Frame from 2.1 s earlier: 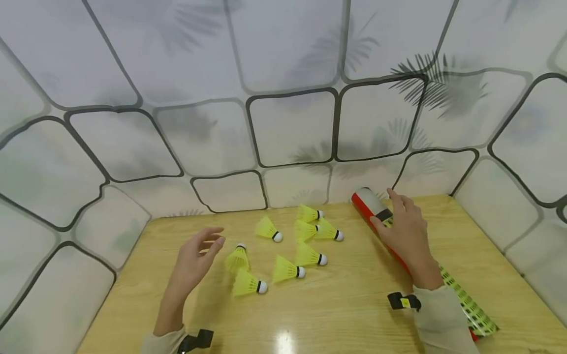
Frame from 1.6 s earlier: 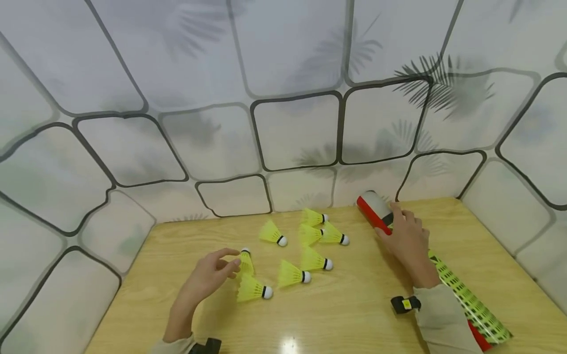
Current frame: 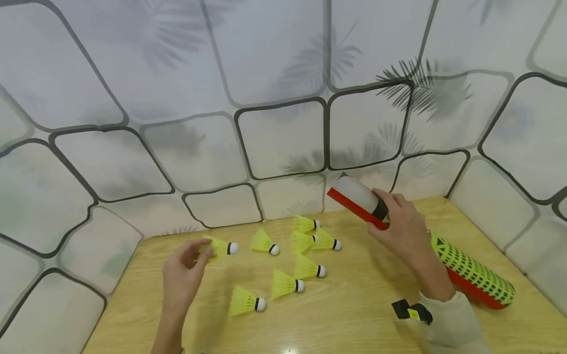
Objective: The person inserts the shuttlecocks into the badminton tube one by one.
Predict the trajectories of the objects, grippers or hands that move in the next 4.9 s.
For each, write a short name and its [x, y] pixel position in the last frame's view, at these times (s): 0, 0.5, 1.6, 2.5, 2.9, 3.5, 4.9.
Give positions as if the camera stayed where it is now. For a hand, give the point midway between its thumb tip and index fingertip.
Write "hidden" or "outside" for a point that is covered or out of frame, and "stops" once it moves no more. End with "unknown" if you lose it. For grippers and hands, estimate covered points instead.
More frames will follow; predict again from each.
red and green shuttlecock tube: [423, 246] [420, 239] [396, 243] [395, 245] [396, 243] [401, 238] [423, 236]
yellow shuttlecock: [221, 248] [228, 229] [285, 218] [305, 216] [306, 214] hidden hidden
left hand: [212, 245] [216, 228] [273, 221] [304, 229] [308, 228] [276, 221] [242, 277]
right hand: [373, 207] [373, 208] [354, 231] [347, 234] [348, 234] [361, 225] [377, 218]

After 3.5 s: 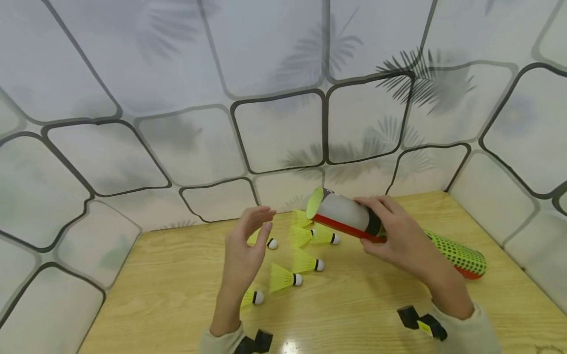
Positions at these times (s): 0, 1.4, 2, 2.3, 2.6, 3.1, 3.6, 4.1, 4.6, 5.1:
red and green shuttlecock tube: [399, 235] [416, 233] [412, 234] [411, 234] [409, 235] [399, 237] [392, 239] stops
yellow shuttlecock: [251, 297] [244, 287] [239, 244] [249, 230] [258, 218] [276, 211] [279, 212] [293, 218] [299, 216] [303, 211]
left hand: [273, 217] [240, 271] [230, 236] [238, 226] [244, 215] [264, 213] [271, 214] [286, 217] [294, 220] [304, 223]
right hand: [358, 220] [375, 214] [373, 215] [373, 217] [370, 219] [361, 222] [351, 227] [346, 230] stops

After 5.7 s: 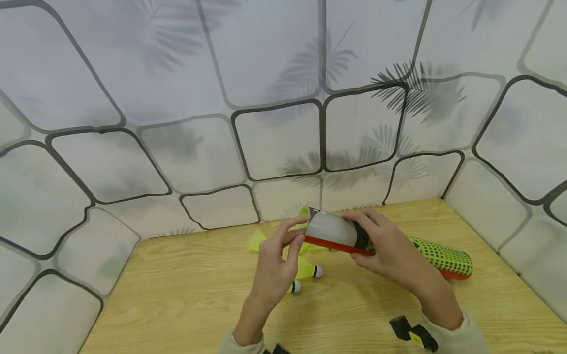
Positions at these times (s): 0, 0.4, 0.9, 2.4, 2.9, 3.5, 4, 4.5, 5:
yellow shuttlecock: [257, 241] [257, 241] [257, 241] [265, 235] [263, 224] [276, 225] [286, 220] [288, 214] [296, 207]
left hand: [307, 228] [285, 222] [259, 228] [256, 229] [251, 217] [259, 215] [276, 221] [286, 223] [294, 225]
right hand: [346, 235] [350, 231] [353, 229] [356, 228] [351, 229] [344, 233] [340, 235] stops

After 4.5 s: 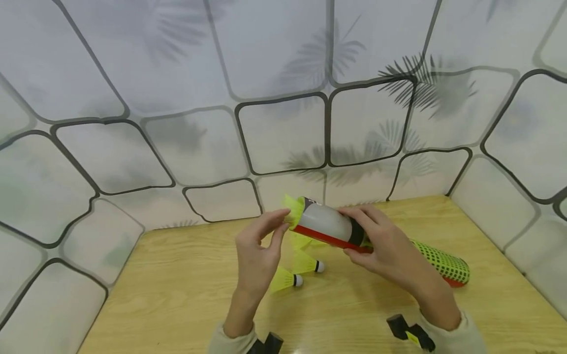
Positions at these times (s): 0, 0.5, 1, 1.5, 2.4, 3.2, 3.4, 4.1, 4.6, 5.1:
red and green shuttlecock tube: [384, 244] [383, 241] [384, 241] [391, 239] [399, 236] [399, 236] [399, 235] [393, 237] [388, 241] [386, 243]
yellow shuttlecock: [285, 280] [285, 280] [285, 280] [285, 280] [281, 273] [272, 241] [271, 229] [274, 204] [286, 206] [295, 207]
left hand: [290, 218] [297, 221] [302, 219] [287, 231] [276, 267] [266, 238] [266, 227] [261, 205] [277, 213] [288, 215]
right hand: [341, 230] [342, 231] [343, 229] [354, 224] [365, 219] [365, 220] [364, 220] [357, 222] [348, 227] [345, 229]

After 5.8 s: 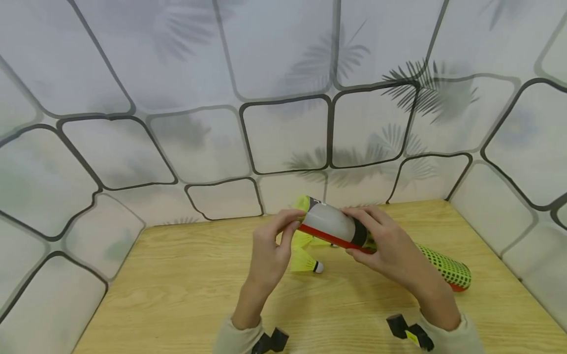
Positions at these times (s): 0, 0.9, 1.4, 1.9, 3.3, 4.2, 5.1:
red and green shuttlecock tube: [387, 246] [393, 244] [400, 242] [404, 241] [404, 243] [393, 247] [387, 249]
yellow shuttlecock: [306, 263] [306, 263] [306, 263] [308, 264] [297, 236] [279, 214] [294, 215]
left hand: [302, 219] [306, 219] [306, 229] [305, 247] [288, 230] [268, 214] [287, 219]
right hand: [344, 231] [349, 229] [361, 223] [365, 222] [364, 223] [351, 230] [341, 235]

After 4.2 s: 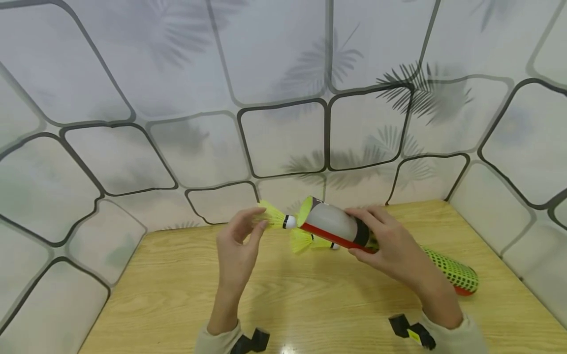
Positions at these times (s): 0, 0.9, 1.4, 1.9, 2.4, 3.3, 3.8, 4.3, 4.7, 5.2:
red and green shuttlecock tube: [390, 248] [383, 250] [383, 251] [385, 251] [392, 248] [417, 243] [414, 243] [413, 245] [406, 247] [389, 251]
yellow shuttlecock: [276, 216] [291, 217] [295, 215] [299, 213] hidden hidden hidden hidden hidden hidden
yellow shuttlecock: [300, 242] [300, 242] [300, 242] [300, 242] [300, 242] [303, 241] [294, 247] [284, 229] [281, 221] [278, 215]
left hand: [266, 217] [284, 221] [294, 226] [300, 223] [298, 222] [304, 243] [287, 242] [274, 227] [270, 220] [266, 217]
right hand: [348, 232] [338, 236] [338, 238] [340, 237] [348, 233] [376, 220] [372, 221] [369, 223] [362, 226] [344, 235]

